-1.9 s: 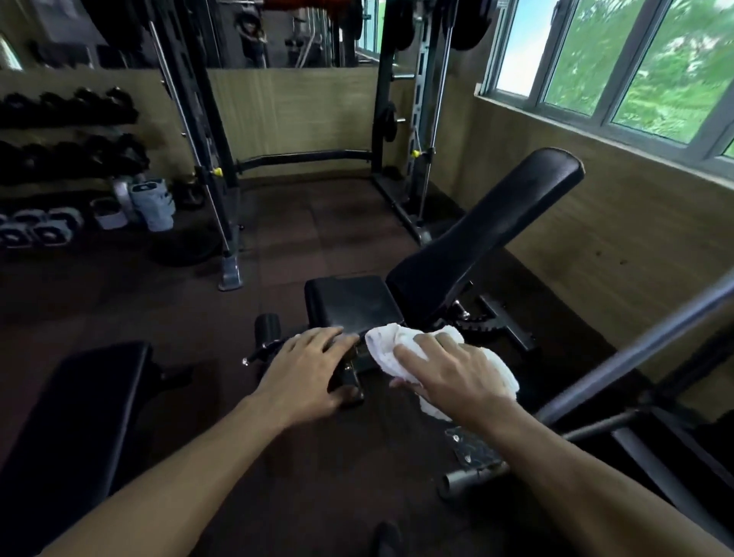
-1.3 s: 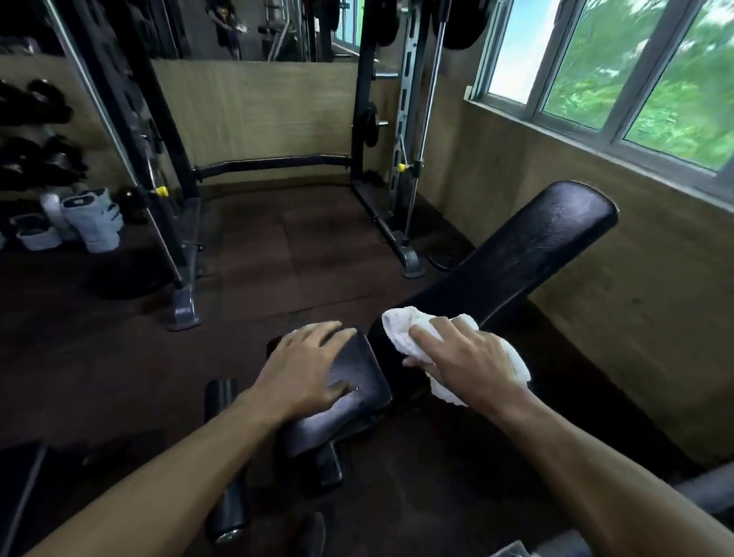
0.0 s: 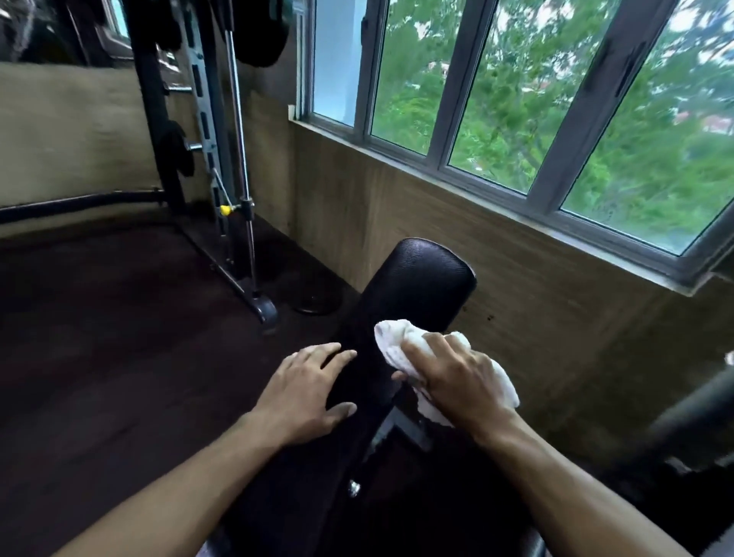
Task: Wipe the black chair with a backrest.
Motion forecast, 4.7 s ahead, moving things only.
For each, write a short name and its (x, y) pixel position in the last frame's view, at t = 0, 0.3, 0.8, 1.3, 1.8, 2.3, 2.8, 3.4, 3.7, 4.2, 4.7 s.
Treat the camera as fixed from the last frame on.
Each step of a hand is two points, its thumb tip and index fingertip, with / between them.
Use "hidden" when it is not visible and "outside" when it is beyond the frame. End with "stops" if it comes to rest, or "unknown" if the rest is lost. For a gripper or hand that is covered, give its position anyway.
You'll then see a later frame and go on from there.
white folded towel: (445, 368) (429, 307) (421, 255) (423, 274) (420, 273) (419, 275) (417, 273) (425, 276) (417, 259) (420, 265) (440, 276)
left hand: (358, 399)/(355, 340) (363, 341)/(358, 297) (377, 290)/(369, 256) (389, 313)/(377, 284) (385, 321)/(378, 287) (390, 332)/(377, 289) (398, 343)/(377, 296) (415, 327)/(383, 280) (417, 325)/(379, 279) (417, 328)/(378, 289) (428, 332)/(392, 289)
right hand: (399, 373)/(415, 345) (391, 310)/(405, 292) (391, 260)/(400, 245) (397, 300)/(397, 265) (392, 290)/(394, 262) (389, 295)/(387, 267) (389, 294)/(386, 271) (397, 295)/(391, 268) (388, 275)/(382, 252) (395, 287)/(389, 266) (416, 299)/(409, 274)

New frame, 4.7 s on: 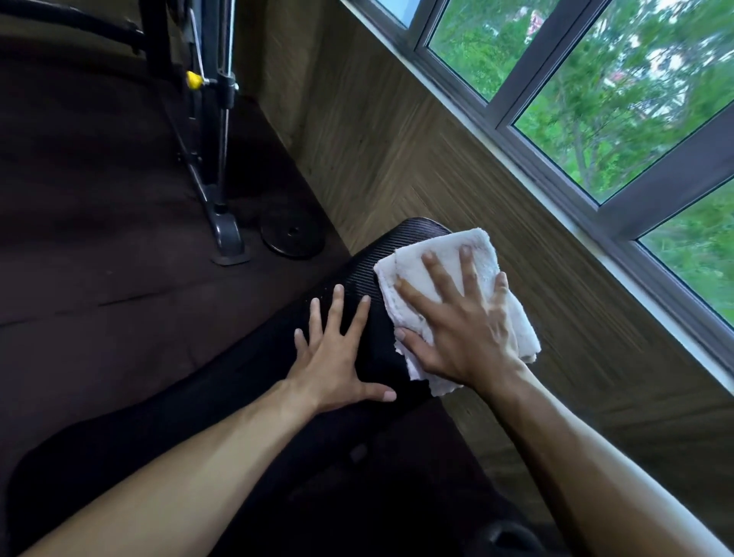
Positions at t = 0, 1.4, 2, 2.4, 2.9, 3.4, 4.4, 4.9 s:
white folded towel: (454, 308) (440, 337) (410, 280) (403, 275) (380, 287) (377, 301) (398, 362) (364, 351)
left hand: (397, 398)/(365, 296) (376, 392)/(347, 295) (367, 378)/(323, 287) (364, 378)/(313, 291) (351, 381)/(299, 301) (344, 394)/(297, 309) (343, 425)/(309, 328) (316, 410)/(283, 317)
right hand: (398, 332)/(402, 281) (379, 355)/(389, 299) (348, 295)/(355, 246) (342, 293)/(348, 247) (321, 312)/(321, 269) (324, 333)/(320, 291) (342, 374)/(357, 326) (307, 359)/(321, 311)

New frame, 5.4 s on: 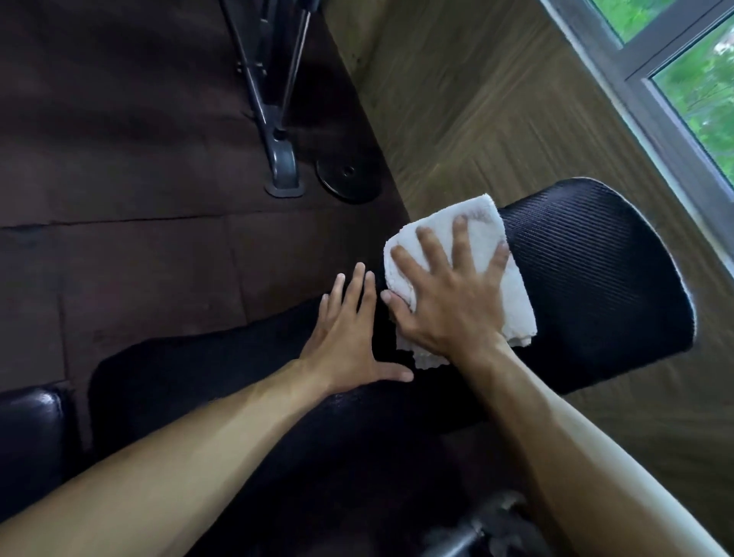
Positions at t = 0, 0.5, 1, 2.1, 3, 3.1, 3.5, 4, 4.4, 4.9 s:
white folded towel: (459, 281) (439, 293) (448, 337) (436, 393) (383, 316) (379, 318) (364, 331) (391, 377) (397, 417) (367, 421)
left hand: (416, 372)/(367, 269) (398, 386)/(353, 285) (375, 419)/(344, 312) (348, 424)/(325, 317) (332, 413)/(299, 313) (331, 412)/(294, 316) (327, 426)/(280, 335) (326, 462)/(285, 359) (323, 463)/(285, 362) (289, 454)/(261, 355)
right hand: (389, 293)/(400, 252) (374, 315)/(380, 268) (388, 357)/(394, 306) (369, 387)/(394, 340) (321, 333)/(332, 286) (315, 336)/(324, 289) (306, 365)/(309, 315) (340, 406)/(338, 356) (343, 422)/(359, 379) (310, 418)/(328, 377)

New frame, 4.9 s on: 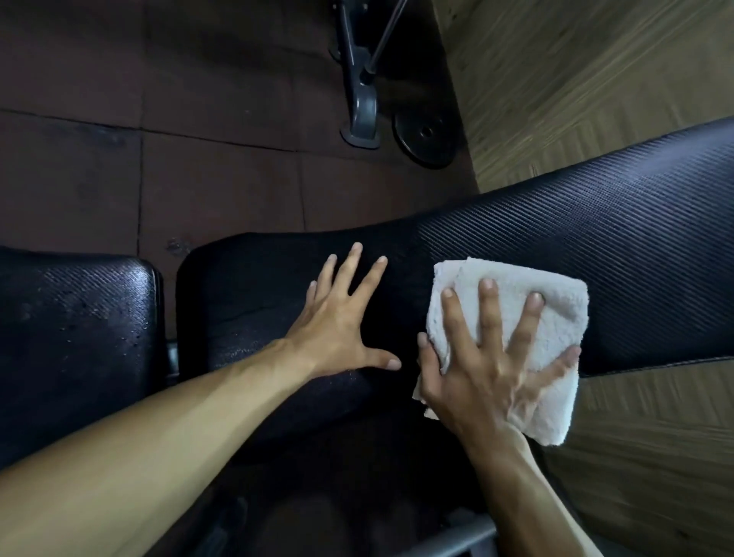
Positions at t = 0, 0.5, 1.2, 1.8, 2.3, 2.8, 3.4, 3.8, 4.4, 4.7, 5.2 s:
white folded towel: (503, 346) (458, 256) (420, 253) (444, 316) (425, 372) (409, 353) (353, 270) (339, 291) (355, 358) (348, 393) (327, 356)
left hand: (401, 367)/(383, 256) (382, 345)/(357, 242) (371, 357)/(341, 255) (372, 401)/(343, 291) (351, 414)/(326, 306) (325, 382)/(300, 282) (306, 365)/(280, 272) (301, 380)/(272, 288) (300, 437)/(266, 337) (292, 444)/(257, 346) (281, 415)/(249, 318)
right hand: (430, 334)/(458, 292) (389, 264)/(402, 220) (358, 274)/(361, 230) (384, 338)/(386, 289) (363, 374)/(384, 337) (341, 348)/(365, 302) (289, 278)/(304, 236) (284, 314)/(284, 272) (304, 389)/(305, 341) (295, 405)/(307, 364) (268, 364)/(282, 320)

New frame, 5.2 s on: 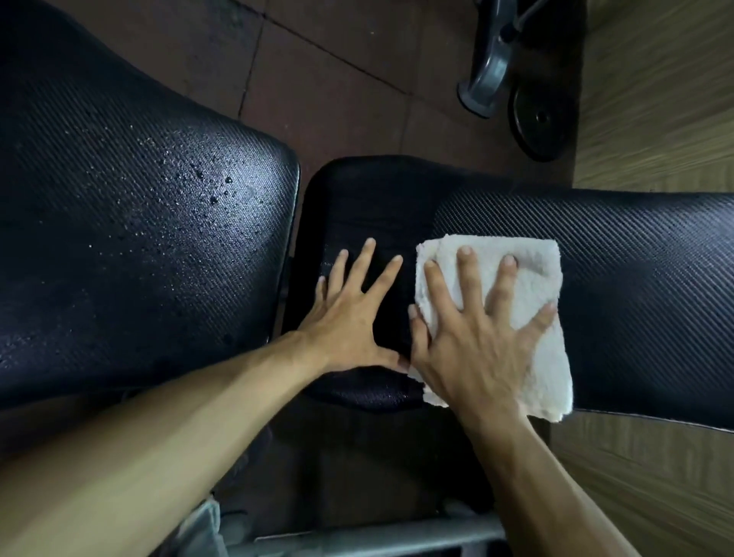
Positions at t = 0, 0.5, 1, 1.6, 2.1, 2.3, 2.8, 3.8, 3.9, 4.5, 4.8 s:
white folded towel: (491, 325) (455, 226) (455, 223) (455, 233) (444, 266) (442, 244) (435, 226) (372, 242) (377, 259) (407, 355) (404, 356)
left hand: (412, 371)/(398, 253) (367, 264)/(352, 210) (491, 201)/(466, 152) (523, 243)/(505, 182) (511, 274)/(498, 208) (506, 255)/(500, 191) (495, 233)/(489, 175) (429, 237)/(398, 192) (433, 256)/(403, 208) (473, 359)/(437, 305) (467, 368)/(434, 307)
right hand: (417, 311)/(436, 267) (384, 226)/(396, 180) (489, 237)/(495, 198) (542, 253)/(546, 207) (540, 257)/(548, 211) (542, 257)/(548, 211) (503, 232)/(505, 187) (488, 228)/(492, 185) stops

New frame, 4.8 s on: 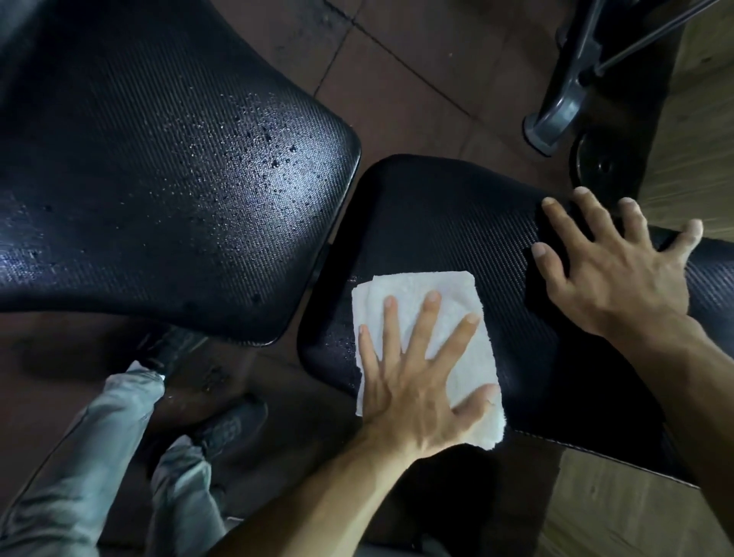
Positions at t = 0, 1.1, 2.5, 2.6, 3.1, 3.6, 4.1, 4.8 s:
white folded towel: (425, 357) (348, 334) (407, 186) (408, 195) (442, 285) (454, 279) (542, 264) (629, 371)
left hand: (490, 383)/(467, 315) (391, 351)/(372, 295) (450, 183)/(444, 150) (449, 200)/(447, 161) (505, 336)/(523, 262) (417, 368)/(373, 256) (447, 354)/(410, 245) (462, 353)/(485, 275)
right hand: (540, 242)/(555, 202) (531, 247)/(551, 201) (489, 271)/(499, 229) (490, 273)/(500, 233) (494, 228)/(492, 190) (387, 304)/(405, 240) (485, 281)/(497, 232) (515, 435)/(574, 322)

